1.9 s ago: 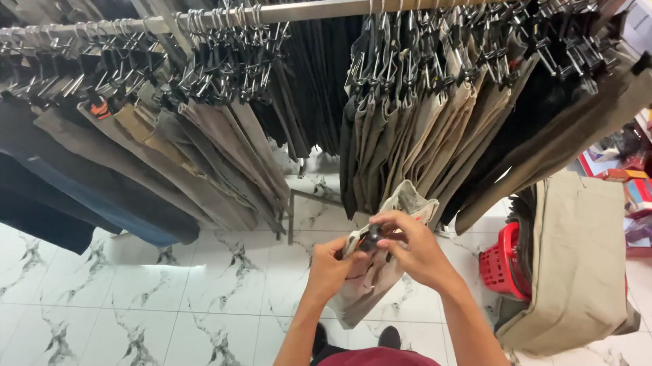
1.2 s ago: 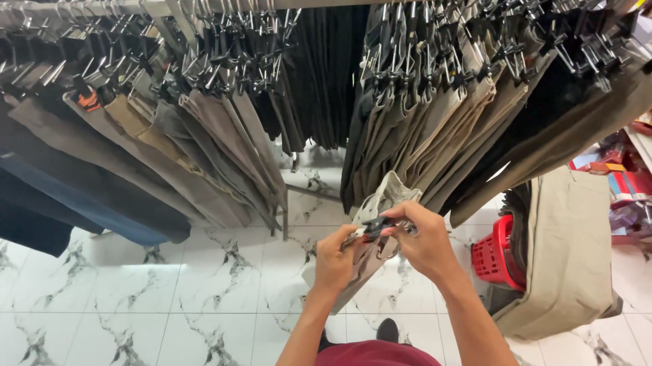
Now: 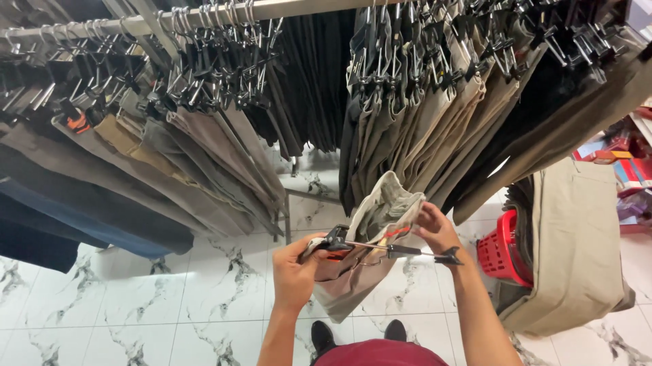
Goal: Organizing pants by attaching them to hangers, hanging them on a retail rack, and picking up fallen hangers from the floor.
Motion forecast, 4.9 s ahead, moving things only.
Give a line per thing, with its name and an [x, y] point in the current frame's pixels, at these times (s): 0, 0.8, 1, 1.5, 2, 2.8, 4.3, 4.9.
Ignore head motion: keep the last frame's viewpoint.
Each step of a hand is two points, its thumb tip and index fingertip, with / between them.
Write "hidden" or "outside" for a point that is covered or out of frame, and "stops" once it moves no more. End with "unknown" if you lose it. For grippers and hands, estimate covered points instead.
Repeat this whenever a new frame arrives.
light khaki pants: [369, 244] [370, 246] [369, 248] [352, 261] [350, 255] [347, 252] [319, 252] [317, 278]
black and metal clip hanger: [397, 250] [398, 274] [397, 276] [369, 303] [345, 215] [325, 219] [352, 230] [310, 244]
left hand: [324, 249]/[329, 237] [308, 254]/[310, 241] [309, 255]/[312, 242] [283, 249]/[292, 243] [267, 225]/[267, 220] [257, 227]/[258, 223] [285, 247]/[287, 242] [232, 255]/[236, 251]
right hand: [417, 228]/[415, 204] [424, 220]/[424, 207] [424, 221]/[413, 202] [426, 235]/[420, 230] [400, 216]/[407, 209] [404, 222]/[413, 206] [376, 272]/[386, 226] [381, 235]/[384, 237]

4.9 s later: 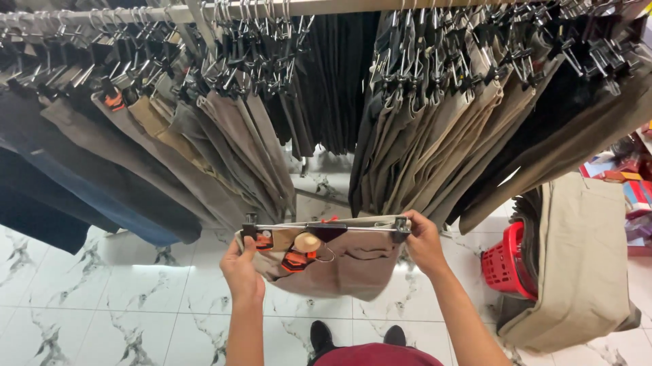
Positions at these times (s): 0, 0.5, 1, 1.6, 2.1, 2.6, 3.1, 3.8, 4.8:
light khaki pants: [331, 262] [352, 253] [343, 251] [319, 257] [364, 250] [395, 240] [393, 237] [413, 243] [393, 241]
black and metal clip hanger: [326, 230] [341, 208] [352, 209] [319, 231] [332, 232] [337, 252] [349, 240] [343, 251] [355, 226]
left hand: [251, 235]/[254, 232] [273, 228]/[271, 224] [280, 228]/[275, 222] [240, 235]/[243, 234] [308, 238]/[315, 223] [363, 246]/[353, 236] [341, 271]/[331, 247] [354, 252]/[360, 251] [332, 226]/[334, 226]
right hand: [395, 226]/[398, 228] [414, 211]/[409, 202] [416, 234]/[405, 228] [389, 230]/[400, 198] [397, 221]/[397, 208] [411, 219]/[416, 207] [431, 206]/[439, 193] [453, 199]/[469, 186] [422, 221]/[426, 204]

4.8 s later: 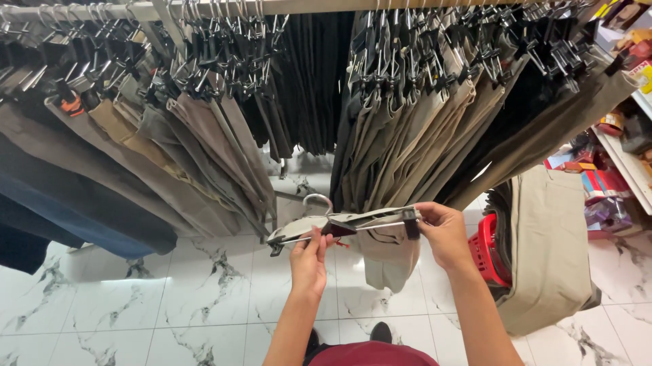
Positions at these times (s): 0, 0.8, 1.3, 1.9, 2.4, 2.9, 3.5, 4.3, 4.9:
light khaki pants: [377, 242] [377, 249] [384, 251] [401, 249] [399, 241] [392, 236] [393, 236] [394, 231] [373, 243]
black and metal clip hanger: [338, 229] [339, 222] [340, 222] [375, 222] [358, 206] [346, 193] [338, 186] [361, 200] [386, 202]
left hand: [315, 230]/[317, 230] [323, 234]/[318, 232] [405, 200]/[400, 175] [400, 202]/[393, 178] [399, 212]/[398, 201] [398, 208]/[395, 199] [391, 201]/[390, 189] [294, 199]/[299, 199] [305, 213]/[308, 209]
right hand: [405, 221]/[408, 204] [402, 218]/[400, 194] [409, 218]/[403, 198] [411, 217]/[411, 198] [411, 208]/[412, 195] [405, 210]/[403, 202] [398, 204]/[399, 194] [441, 199]/[450, 188] [459, 213]/[461, 202]

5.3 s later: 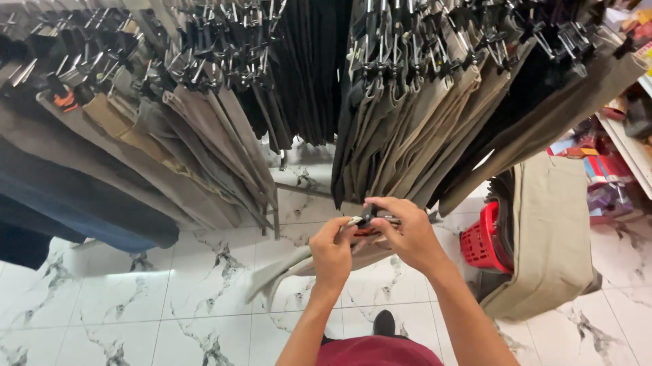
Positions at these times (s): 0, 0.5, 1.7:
light khaki pants: [359, 254] [347, 266] [376, 292]
black and metal clip hanger: [397, 218] [387, 233] [402, 281]
left hand: [357, 225]/[357, 224] [343, 229]/[342, 228] [335, 247]/[336, 246]
right hand: [368, 220]/[368, 201] [352, 229]/[353, 213] [409, 238]/[406, 244]

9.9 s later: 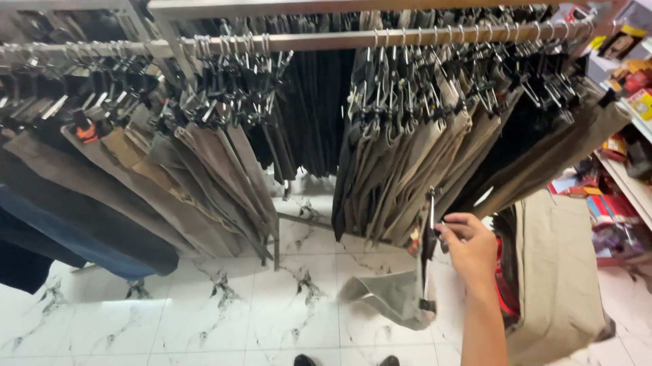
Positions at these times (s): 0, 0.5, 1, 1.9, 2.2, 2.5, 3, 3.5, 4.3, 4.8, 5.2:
light khaki pants: [399, 293] [401, 269] [385, 282] [398, 289] [400, 271] [417, 270] [411, 283] [428, 282] [417, 284] [356, 294] [303, 290]
black and metal clip hanger: [429, 244] [419, 241] [406, 259] [421, 266] [431, 254] [461, 251] [431, 256] [464, 260] [441, 259] [380, 253] [323, 239]
right hand: [439, 229]/[444, 219] [432, 232]/[431, 217] [416, 247]/[408, 234] [443, 235]/[444, 228] [429, 237]/[431, 226] [490, 223]/[495, 221] [459, 228]/[454, 228] [482, 230]/[487, 224] [447, 249]/[450, 234] [384, 232]/[390, 222] [324, 221]/[328, 215]

